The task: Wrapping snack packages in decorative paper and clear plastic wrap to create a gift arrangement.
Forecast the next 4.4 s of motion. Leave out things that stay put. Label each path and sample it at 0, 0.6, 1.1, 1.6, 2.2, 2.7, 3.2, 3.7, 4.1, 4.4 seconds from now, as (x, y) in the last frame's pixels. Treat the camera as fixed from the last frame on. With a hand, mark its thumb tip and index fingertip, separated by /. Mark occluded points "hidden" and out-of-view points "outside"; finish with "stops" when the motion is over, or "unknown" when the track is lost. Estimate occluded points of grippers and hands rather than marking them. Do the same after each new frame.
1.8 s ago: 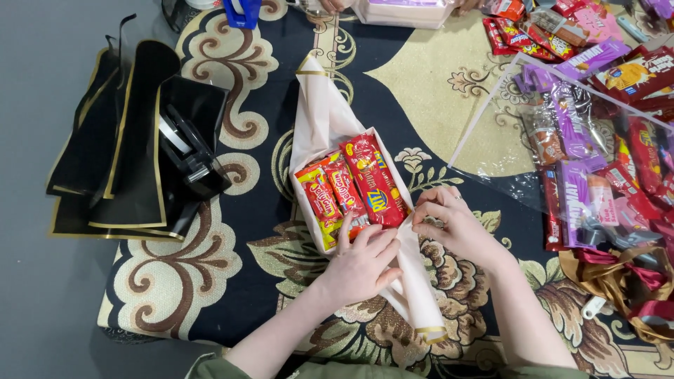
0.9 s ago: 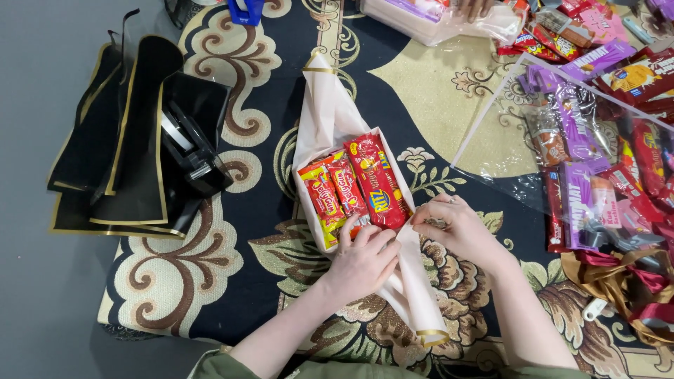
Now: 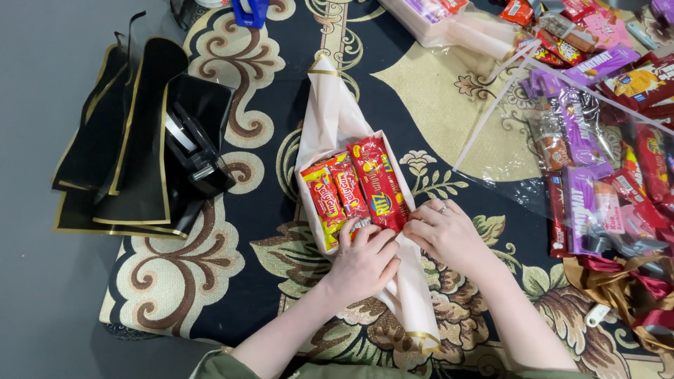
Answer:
box of red snack packs in pale pink wrapping paper: (357, 194) (355, 191) (360, 197) (368, 203) (366, 202) (366, 200) (382, 206) (396, 208) stops
left hand: (400, 256)/(394, 248) (380, 236)/(382, 229) (360, 203)/(338, 161) (366, 207)/(342, 165) (369, 202)/(346, 154) (323, 185)/(310, 163) (344, 182)/(335, 155) (369, 189)/(351, 153) (375, 203)/(346, 157) (378, 225)/(351, 166)
right hand: (404, 232)/(414, 232) (401, 209)/(402, 207) (348, 174)/(358, 148) (349, 186)/(360, 156) (350, 188)/(357, 150) (411, 168)/(397, 155) (453, 192)/(422, 160) (407, 221)/(442, 169) (419, 227)/(468, 171) (419, 249)/(415, 212)

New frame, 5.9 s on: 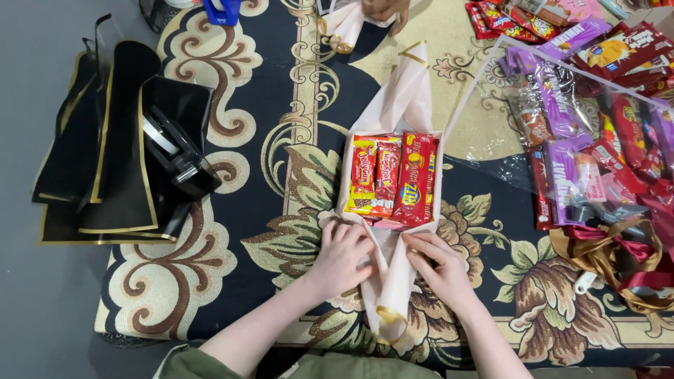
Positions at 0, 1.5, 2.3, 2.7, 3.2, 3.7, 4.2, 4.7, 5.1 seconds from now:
box of red snack packs in pale pink wrapping paper: (392, 180) (394, 182) (394, 182) (390, 188) (389, 198) stops
left hand: (374, 262)/(370, 253) (348, 292)/(343, 294) (367, 141)/(368, 131) (386, 139)/(387, 142) (386, 145)/(391, 148) (401, 130)/(409, 130) (417, 123)/(412, 133) (406, 119)/(394, 104) (390, 94)/(380, 85)
right hand: (409, 256)/(403, 238) (376, 280)/(373, 254) (464, 149)/(449, 137) (440, 140)/(426, 145) (438, 155)/(425, 151) (430, 154)/(419, 144) (429, 152)/(418, 148) (419, 145)/(405, 139) (415, 148)/(402, 140)

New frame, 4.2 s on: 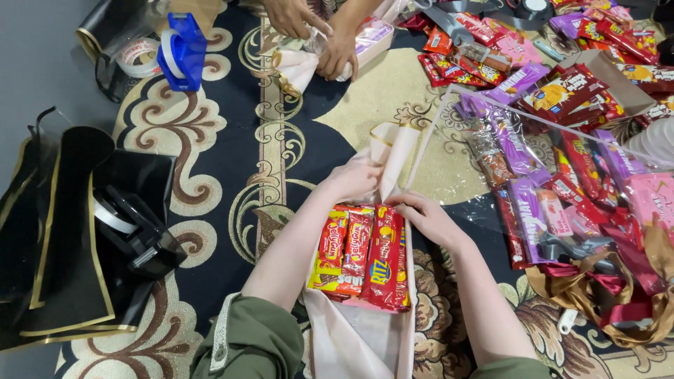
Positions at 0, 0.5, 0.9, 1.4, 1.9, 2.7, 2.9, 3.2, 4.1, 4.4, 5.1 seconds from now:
clear plastic wrap sheet with pale border: (523, 175) (523, 175) (523, 175) (523, 175) (523, 175) (539, 174) (492, 183) (371, 292) (364, 293) (370, 284) (363, 273)
left hand: (381, 176)/(378, 186) (371, 171)/(358, 157) (353, 147)/(343, 138) (377, 189)/(383, 168) (347, 182)/(346, 180) (314, 213)/(327, 208) (283, 217)/(314, 219) (245, 224)/(304, 229) (297, 275)/(304, 244) (324, 248)/(317, 217) (308, 243)/(310, 222)
right hand: (395, 208)/(384, 203) (384, 202)/(371, 195) (381, 205)/(368, 194) (394, 198)/(380, 199) (400, 216)/(396, 202) (495, 210)/(486, 201) (479, 243)/(456, 245) (416, 369)/outside (446, 318)/(422, 317) (415, 249)/(419, 221) (429, 252)/(410, 233)

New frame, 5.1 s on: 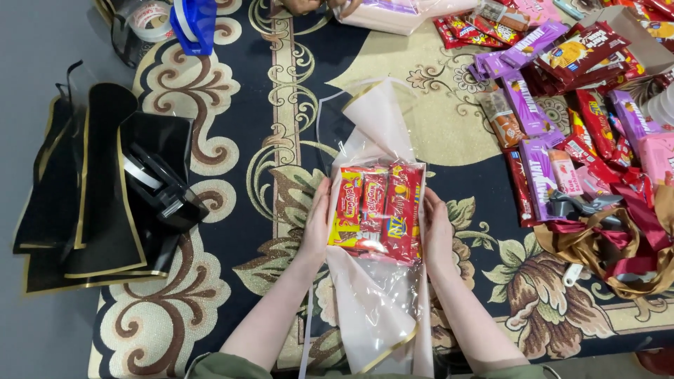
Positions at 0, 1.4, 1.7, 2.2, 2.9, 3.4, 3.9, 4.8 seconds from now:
box of red snack packs in pale pink wrapping paper: (377, 212) (379, 210) (379, 211) (376, 213) (376, 212) (369, 203) (358, 203) (365, 202)
clear plastic wrap sheet with pale border: (377, 226) (538, 168) (529, 189) (529, 189) (529, 189) (529, 189) (529, 189) (584, 122)
left hand: (325, 196)/(326, 179) (344, 244)/(342, 211) (350, 264)/(330, 222) (354, 273)/(346, 265) (356, 272)/(368, 264) (316, 260)/(324, 244) (307, 243)/(303, 221) (308, 237)/(316, 220)
right hand: (442, 204)/(422, 188) (578, 148)/(607, 128) (455, 268)/(449, 260) (414, 285)/(408, 275) (399, 286)/(392, 273) (353, 280)/(342, 267) (345, 268)/(329, 216) outside

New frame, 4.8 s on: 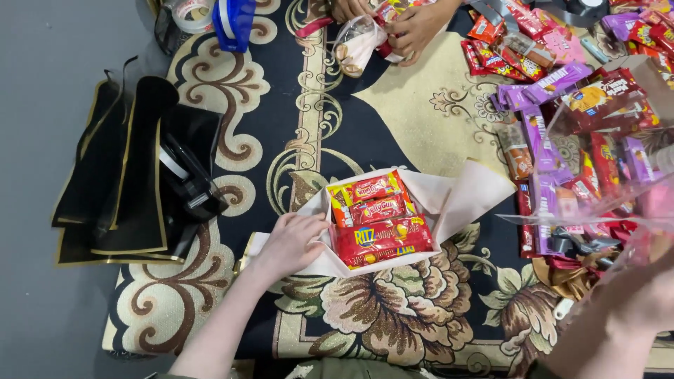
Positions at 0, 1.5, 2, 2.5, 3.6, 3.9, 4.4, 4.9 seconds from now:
clear plastic wrap sheet with pale border: (595, 174) (382, 227) (385, 223) (388, 224) (385, 226) (387, 227) (389, 232) (391, 233)
left hand: (323, 245)/(332, 229) (330, 281)/(320, 224) (330, 197)/(332, 185) (373, 213)/(372, 185) (332, 256)/(315, 212) (364, 173)/(354, 160) (367, 187)/(360, 191) (370, 183)/(353, 199)
right hand: outside (435, 253)/(426, 195) (400, 285)/(400, 272) (390, 279)/(388, 267) (451, 219)/(441, 191) (410, 281)/(406, 276) (414, 264)/(416, 265) (418, 266)/(418, 260)

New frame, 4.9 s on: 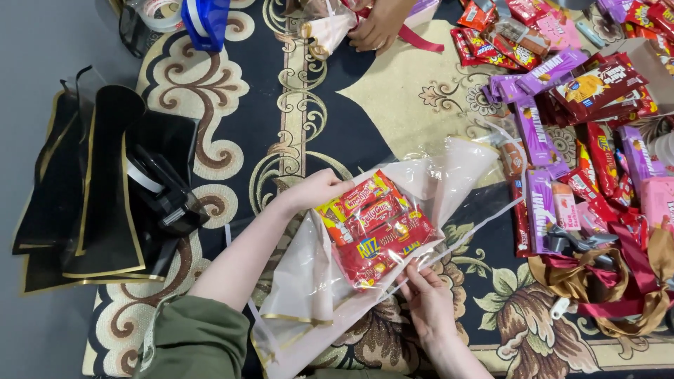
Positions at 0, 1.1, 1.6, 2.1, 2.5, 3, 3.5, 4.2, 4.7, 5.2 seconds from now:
box of red snack packs in pale pink wrapping paper: (377, 228) (375, 227) (376, 228) (379, 232) (383, 218) (390, 210) (388, 207) (395, 207) (389, 208) (389, 209)
clear plastic wrap sheet with pale border: (381, 237) (379, 237) (379, 241) (383, 239) (387, 227) (392, 220) (390, 215) stops
left hand: (357, 188)/(340, 205) (356, 187)/(348, 203) (351, 197)/(348, 189) (353, 201)/(348, 190) (358, 205)/(348, 194) (361, 196)/(341, 174) (346, 176)/(340, 164) (358, 181)/(353, 164) (345, 170)/(344, 153) (347, 180)/(354, 166)
right hand: (410, 270)/(411, 263) (375, 294)/(371, 284) (377, 296)/(376, 285) (406, 277)/(411, 271) (421, 236)/(424, 233) (435, 217)/(452, 212) (432, 218)/(450, 202) (458, 188)/(465, 181) (440, 217)/(454, 200) (452, 211)/(448, 197)

